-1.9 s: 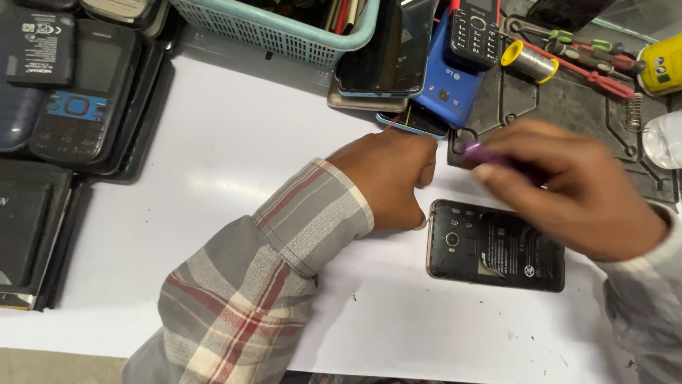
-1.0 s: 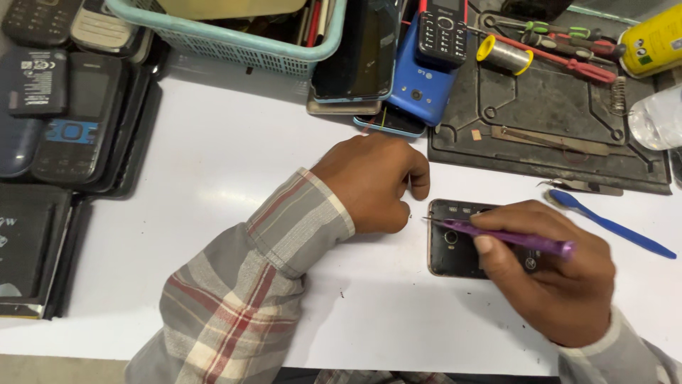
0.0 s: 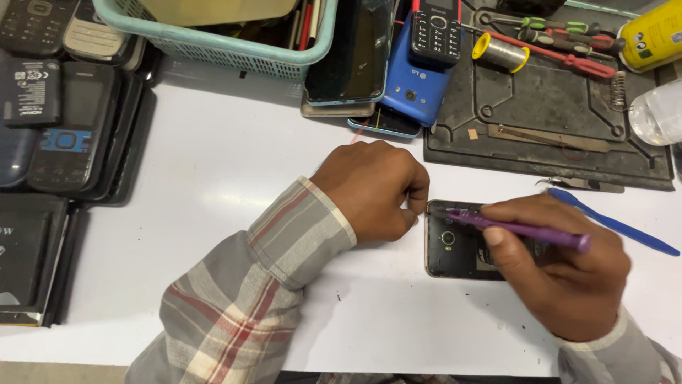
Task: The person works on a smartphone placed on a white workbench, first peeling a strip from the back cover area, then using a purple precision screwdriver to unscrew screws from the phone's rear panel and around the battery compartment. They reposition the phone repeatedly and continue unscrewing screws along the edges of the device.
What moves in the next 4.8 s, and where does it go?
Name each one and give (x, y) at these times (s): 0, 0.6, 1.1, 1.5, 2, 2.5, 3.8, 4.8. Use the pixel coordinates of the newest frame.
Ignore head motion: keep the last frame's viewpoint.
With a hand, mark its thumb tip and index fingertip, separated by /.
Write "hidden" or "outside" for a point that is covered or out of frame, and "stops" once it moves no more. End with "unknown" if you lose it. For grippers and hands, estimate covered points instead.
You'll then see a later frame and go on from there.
purple precision screwdriver: (511, 227) (592, 201) (569, 180) (518, 189) (506, 183) (529, 181) (474, 186) (478, 172)
black Asus smartphone with open back: (480, 241) (480, 241) (480, 241) (480, 241) (480, 241) (480, 241) (496, 245) (495, 243)
left hand: (404, 218)/(407, 213) (462, 169)/(455, 184) (459, 180)/(455, 145) (458, 171)/(458, 137) (458, 170)/(457, 137) (443, 172)/(440, 161) (447, 238)/(429, 162) (447, 235)/(431, 163)
right hand: (492, 231)/(496, 210) (574, 201)/(564, 193) (536, 196)/(520, 185) (480, 200)/(477, 178) (467, 191)/(469, 178) (513, 194)/(510, 204) (471, 207)/(455, 189) (463, 198)/(458, 183)

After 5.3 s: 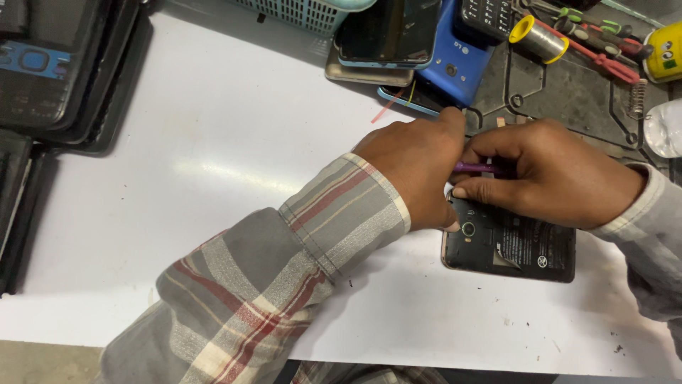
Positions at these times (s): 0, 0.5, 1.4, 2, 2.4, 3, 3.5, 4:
purple precision screwdriver: (482, 169) (607, 146) (521, 178) (516, 181) (511, 157) (533, 172) (529, 172) (528, 174)
left hand: (448, 226)/(437, 151) (438, 221)/(440, 177) (415, 208)/(427, 188) (427, 208)/(434, 191) (475, 195)/(464, 177) (492, 199)/(488, 182) (487, 194)/(490, 182) (484, 199)/(487, 185)
right hand: (458, 195)/(458, 177) (632, 120)/(592, 134) (490, 186)/(489, 167) (475, 189)/(485, 173) (468, 181)/(488, 157) (490, 177)/(513, 159) (474, 178)/(503, 165) (471, 179)/(497, 175)

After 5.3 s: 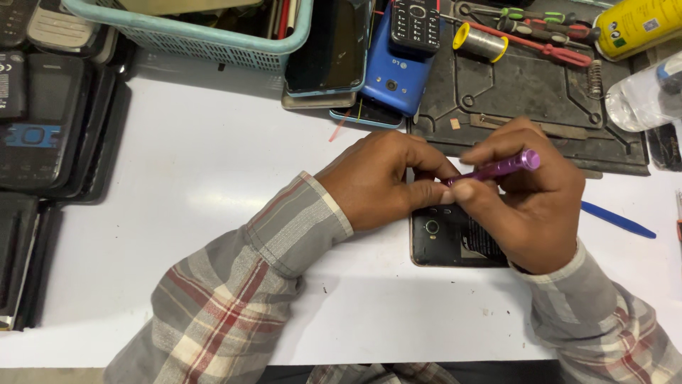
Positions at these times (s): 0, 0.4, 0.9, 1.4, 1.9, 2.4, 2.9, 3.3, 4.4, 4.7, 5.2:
purple precision screwdriver: (496, 170) (489, 167) (472, 162) (572, 132) (556, 78) (518, 113) (514, 114) (526, 110) (462, 106) (460, 100) (471, 111)
black Asus smartphone with open back: (471, 233) (470, 233) (463, 227) (466, 228) (437, 234) (433, 252) (433, 253) (433, 253) (438, 245) (439, 242) (443, 238)
left hand: (453, 200)/(458, 187) (449, 200)/(452, 184) (430, 217)/(425, 172) (422, 270)/(435, 188) (416, 236)/(397, 177) (405, 223)/(386, 194) (401, 225)/(383, 198) (401, 226)/(385, 197) (411, 213)/(392, 184) (414, 211)/(392, 185) (419, 206)/(398, 181)
right hand: (460, 184)/(471, 167) (459, 178)/(464, 168) (456, 166)/(464, 159) (586, 111)/(570, 126) (545, 72)/(520, 84) (503, 111)/(495, 103) (498, 113)/(487, 108) (516, 108)/(499, 105) (455, 129)/(458, 122) (454, 125)/(468, 123) (471, 128)/(470, 113)

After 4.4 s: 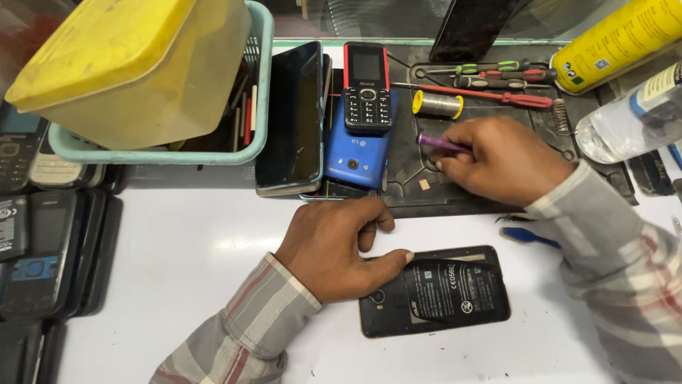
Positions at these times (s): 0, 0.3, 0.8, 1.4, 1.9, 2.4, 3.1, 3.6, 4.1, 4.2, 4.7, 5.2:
purple precision screwdriver: (443, 144) (441, 137) (453, 147) (448, 146) (466, 136) (455, 154) (448, 146) (542, 202) (532, 253) (535, 258) (528, 285) (537, 293)
black Asus smartphone with open back: (434, 291) (435, 288) (438, 283) (438, 283) (439, 283) (438, 284) (438, 285) (432, 287) (421, 291) (421, 292) (428, 301) (426, 318)
left hand: (403, 262)/(382, 233) (405, 260)/(382, 234) (410, 253)/(388, 229) (410, 253)/(388, 231) (409, 254)/(389, 232) (409, 254)/(388, 232) (409, 255)/(386, 233) (418, 271)/(387, 243) (406, 258)/(377, 255) (406, 259)/(389, 247) (407, 328)/(412, 277) (418, 383)/(414, 277)
right hand: (439, 167)/(443, 159) (439, 162)/(453, 157) (455, 164)/(452, 149) (452, 162)/(452, 146) (459, 160)/(448, 145) (458, 169)/(450, 152) (452, 161)/(449, 150) (528, 220)/(530, 215) (515, 258)/(518, 260) (517, 263)/(522, 272) (518, 282)/(526, 278) (526, 290)/(531, 284)

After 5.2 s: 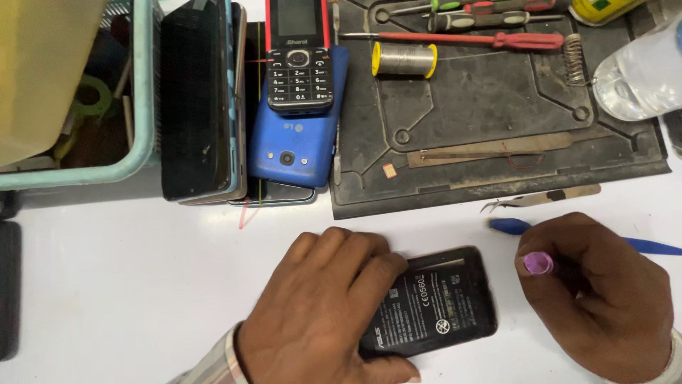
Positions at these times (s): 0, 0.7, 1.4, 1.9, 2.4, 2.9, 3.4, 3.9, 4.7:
purple precision screwdriver: (540, 263) (503, 237) (433, 275) (477, 179) (488, 245) (472, 304) (569, 267) (544, 211) (493, 289)
black Asus smartphone with open back: (410, 305) (371, 315) (381, 273) (388, 252) (417, 275) (407, 295) (393, 303) (401, 279) (429, 240)
left hand: (402, 374)/(396, 260) (313, 330)/(375, 254) (401, 339)/(343, 247) (372, 296)/(351, 225) (396, 314)/(393, 237) (380, 347)/(372, 252) (375, 356)/(355, 259) (388, 326)/(358, 236) (426, 250)/(401, 181)
right hand: (528, 260)/(534, 254) (487, 244)/(486, 230) (422, 291)/(410, 274) (469, 206)/(471, 206) (481, 264)/(481, 245) (467, 310)/(457, 283) (520, 251)/(531, 231) (521, 208)/(527, 208) (489, 302)/(481, 282)

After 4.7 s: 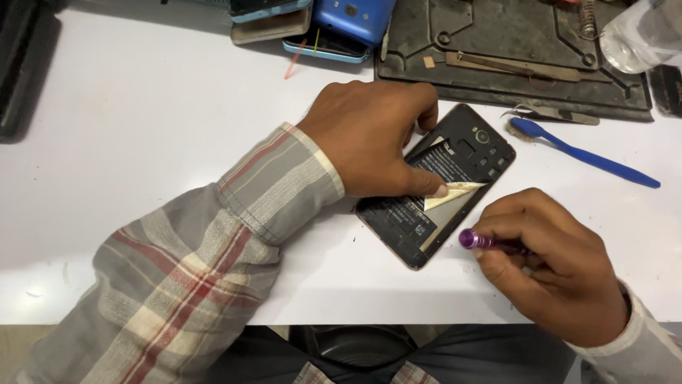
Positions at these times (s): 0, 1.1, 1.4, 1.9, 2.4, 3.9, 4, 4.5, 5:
purple precision screwdriver: (488, 242) (478, 245) (475, 254) (486, 269) (488, 270) (573, 223) (567, 223) (552, 224) (548, 223)
black Asus smartphone with open back: (437, 187) (450, 183) (451, 184) (452, 185) (453, 185) (442, 186) stops
left hand: (435, 194)/(420, 131) (451, 193)/(428, 134) (452, 193)/(427, 134) (452, 192)/(432, 134) (455, 194)/(431, 136) (455, 223)/(420, 147) (437, 244)/(428, 144) (401, 251)/(442, 138) (401, 250)/(435, 140)
right hand: (482, 255)/(478, 235) (481, 247)/(466, 226) (481, 250)/(463, 226) (493, 259)/(473, 227) (492, 261)/(474, 234) (538, 233)/(541, 206) (532, 234)/(533, 207) (516, 233)/(518, 212) (512, 233)/(517, 212)

